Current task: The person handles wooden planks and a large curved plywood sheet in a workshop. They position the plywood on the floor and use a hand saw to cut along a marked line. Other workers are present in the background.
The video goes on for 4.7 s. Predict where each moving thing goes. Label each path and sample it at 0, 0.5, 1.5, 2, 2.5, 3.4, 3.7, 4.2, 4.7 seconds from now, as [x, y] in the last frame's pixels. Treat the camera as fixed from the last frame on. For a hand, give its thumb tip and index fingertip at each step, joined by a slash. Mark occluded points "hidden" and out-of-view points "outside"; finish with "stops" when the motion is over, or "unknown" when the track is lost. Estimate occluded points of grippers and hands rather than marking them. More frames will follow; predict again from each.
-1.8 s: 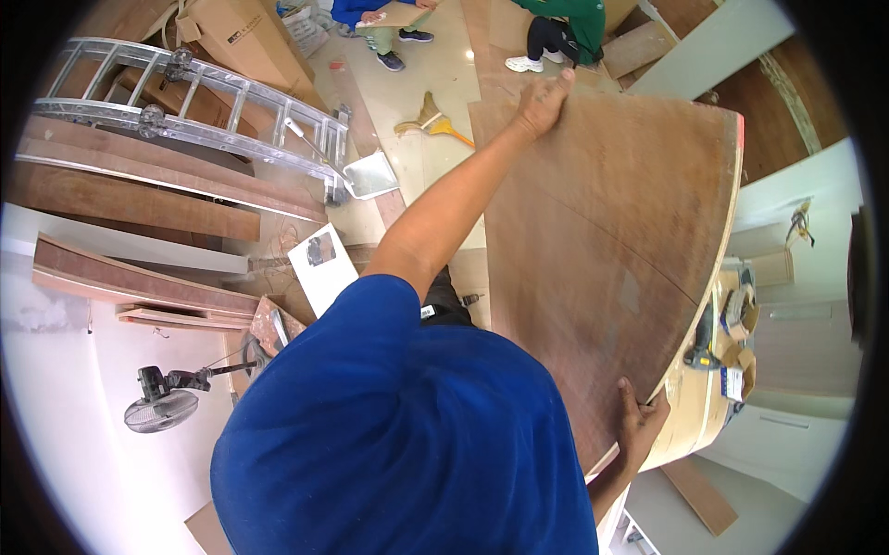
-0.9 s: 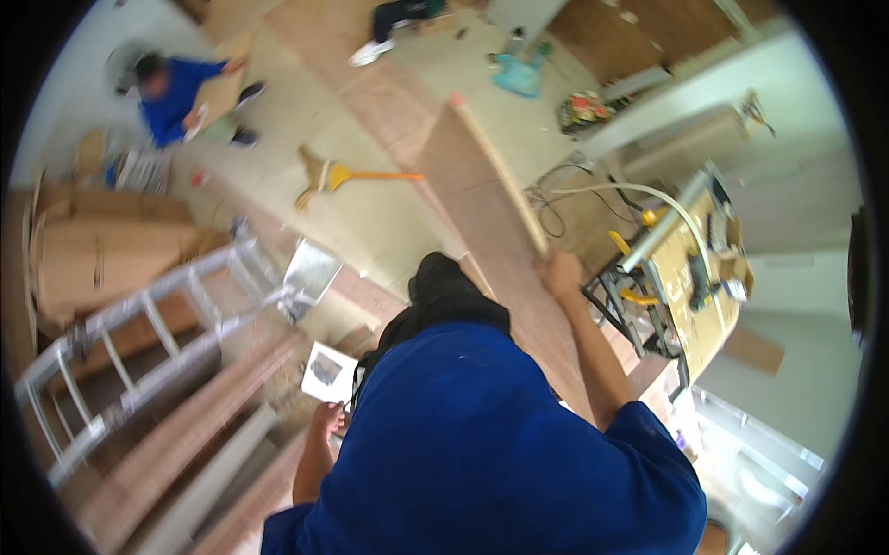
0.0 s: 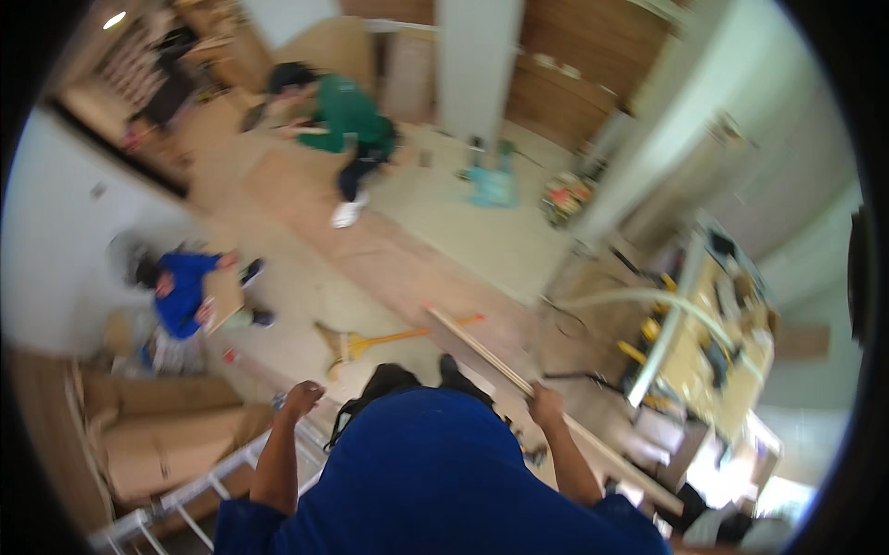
large plywood sheet: [535, 395] [495, 370] [472, 345] [490, 358] [505, 383] [512, 389] [515, 383] [558, 407] [572, 437]
left hand: [324, 390]/[322, 389] [344, 383]/[338, 386] [317, 403]/[318, 409] [360, 334]/[355, 304] [421, 347]/[449, 325] [436, 348]/[446, 337] [444, 340]/[454, 330] [446, 332]/[457, 321] [465, 375]/[481, 358]
right hand: [525, 399]/[531, 389] [535, 397]/[540, 381] [525, 378]/[535, 368] [497, 374]/[501, 369] [513, 411]/[523, 399] [523, 413]/[522, 407] [534, 404]/[533, 401] [558, 419]/[562, 416] [542, 419]/[545, 417]

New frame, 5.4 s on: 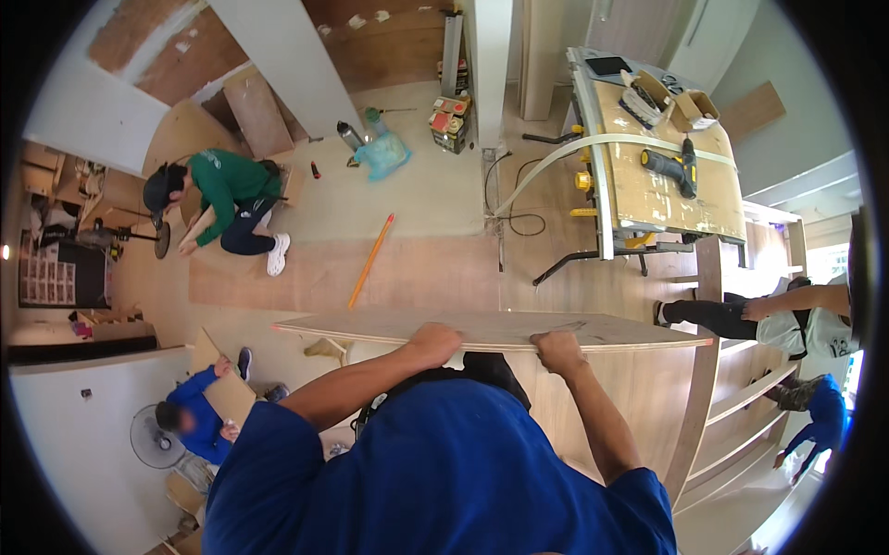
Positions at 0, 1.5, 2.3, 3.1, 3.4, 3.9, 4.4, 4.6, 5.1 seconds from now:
large plywood sheet: [493, 330] [319, 335] [348, 292] [409, 163] [431, 141] [435, 129] [395, 130] [394, 146] [360, 155]
left hand: [448, 347]/[450, 344] [284, 381]/[281, 370] [281, 344]/[279, 327] [334, 219]/[334, 207] [368, 172]/[366, 164] [375, 154]/[372, 146] [350, 165]/[339, 143] [310, 265]/[296, 257] [402, 385]/[408, 380]
right hand: [544, 346]/[541, 344] [343, 327]/[343, 326] [351, 281]/[350, 281] [405, 157]/[403, 159] [434, 124]/[429, 126] [431, 109]/[427, 113] [441, 102]/[424, 91] [431, 108]/[405, 89] [324, 192]/[297, 182]

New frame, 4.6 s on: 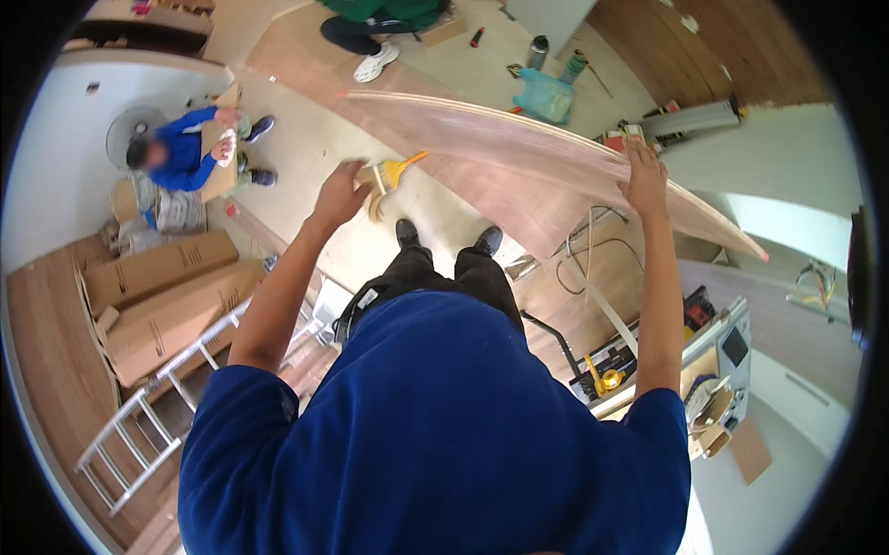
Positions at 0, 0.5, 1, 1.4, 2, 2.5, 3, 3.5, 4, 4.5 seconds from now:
large plywood sheet: [556, 164] [532, 147] [488, 151] [480, 121] [481, 144] [481, 151] [493, 158] [504, 153] [511, 147] [492, 137]
left hand: [369, 185]/[364, 160] [354, 316]/[361, 316] [295, 265]/[298, 268] [344, 296]/[348, 305] [300, 245]/[303, 248] [274, 208]/[279, 208] [262, 220]/[265, 222] [243, 175]/[247, 178] [229, 150]/[233, 153] [209, 138]/[214, 141]
right hand: [621, 183]/[628, 140] [452, 126]/[438, 86] [454, 112]/[453, 98] [464, 106]/[451, 94] [446, 116]/[448, 91] [451, 126]/[457, 89] [459, 141]/[485, 100] [472, 138]/[504, 120] [485, 142]/[510, 155] [455, 132]/[470, 146]

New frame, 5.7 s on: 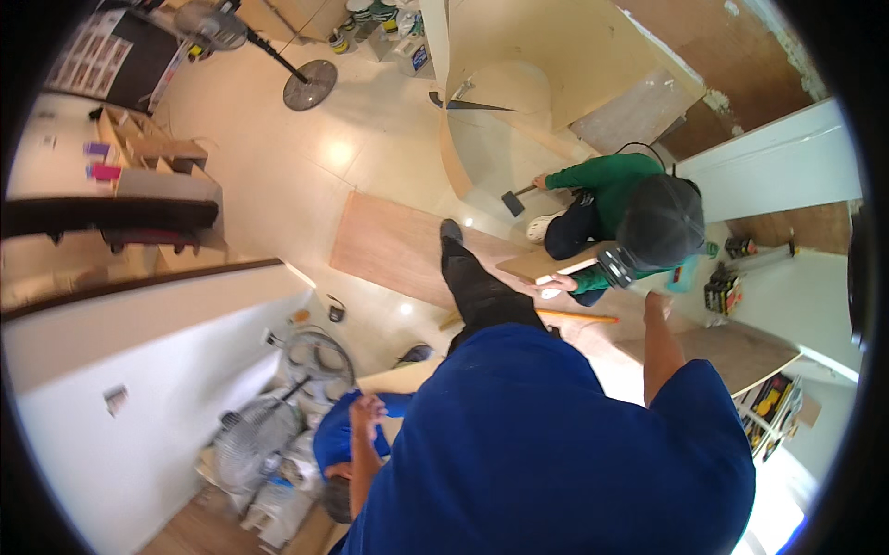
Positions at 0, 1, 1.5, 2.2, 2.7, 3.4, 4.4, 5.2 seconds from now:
hand saw with blue handle: [465, 104] [465, 104] [465, 104] [465, 104] [461, 113] [450, 111] [395, 77] [403, 57]
curled tan veneer sheet: [535, 69] [535, 69] [535, 69] [535, 69] [535, 69] [435, 42] [541, 40] [546, 92]
left hand: [378, 399]/[379, 398] [343, 128]/[344, 129] [363, 100]/[365, 99] [415, 116]/[421, 113] [429, 122]/[437, 118] [427, 134]/[434, 128] [360, 79]/[369, 80] [392, 53]/[401, 51]
right hand: [655, 288]/[656, 292] [449, 154]/[457, 156] [380, 142]/[392, 142] [418, 135]/[428, 136] [435, 131]/[445, 131] [430, 116]/[442, 117] [456, 84]/[457, 84] [349, 230]/[349, 233]

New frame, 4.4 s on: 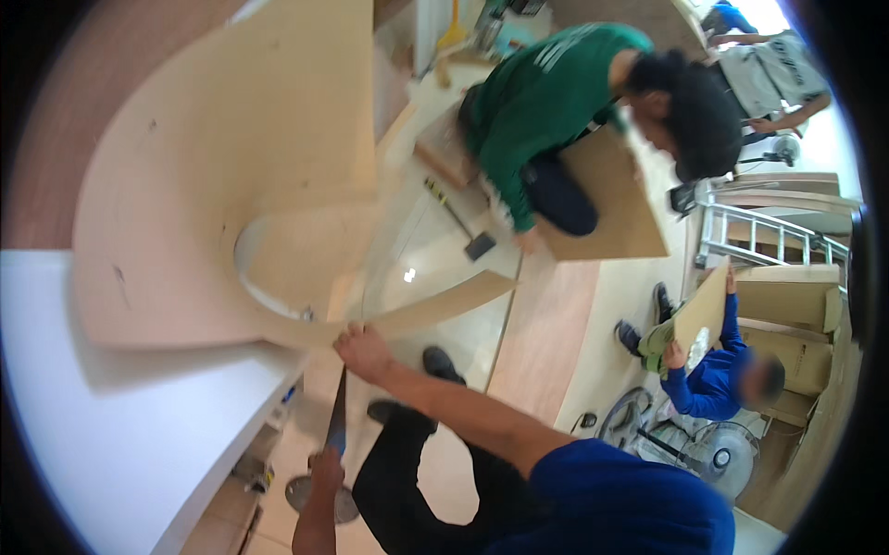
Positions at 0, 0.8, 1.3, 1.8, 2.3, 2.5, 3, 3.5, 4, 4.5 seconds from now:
hand saw with blue handle: [336, 430] [331, 449] [391, 415] [698, 333] [733, 240] [728, 215] [725, 145] [726, 102] [732, 70] [724, 26]
curled tan veneer sheet: [236, 208] [361, 201] stops
left hand: [336, 467]/[334, 455] [323, 459]/[311, 444] [381, 428]/[371, 410] [691, 349]/[696, 323] [739, 254]/[733, 239] [735, 226]/[726, 210] [734, 155]/[721, 141] [734, 111]/[723, 102] [741, 80]/[733, 72] [736, 38]/[727, 27]
right hand: [350, 350]/[346, 346] [594, 447]/[589, 445] [538, 487]/[535, 486] [659, 430]/[654, 426] [666, 397]/[661, 396] [680, 376]/[675, 376] [719, 301]/[713, 303] [728, 229]/[724, 229] [727, 131]/[721, 131] [710, 91]/[706, 92]

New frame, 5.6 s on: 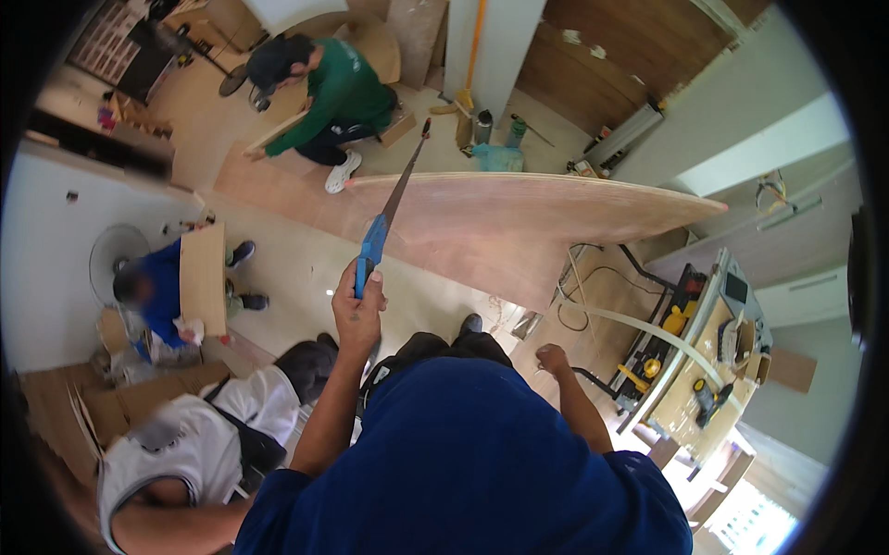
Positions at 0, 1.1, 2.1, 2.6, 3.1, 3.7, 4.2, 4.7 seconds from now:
large plywood sheet: [535, 215] [535, 215] [530, 211] [510, 205] stops
hand saw with blue handle: [382, 226] [353, 368] [410, 275] [412, 273] stops
left hand: [376, 271]/[373, 259] [338, 422]/[342, 410] [420, 326]/[405, 311] stops
right hand: [534, 357]/[536, 355] [447, 277]/[435, 274] [428, 177]/[428, 171] [426, 178]/[421, 172] stops

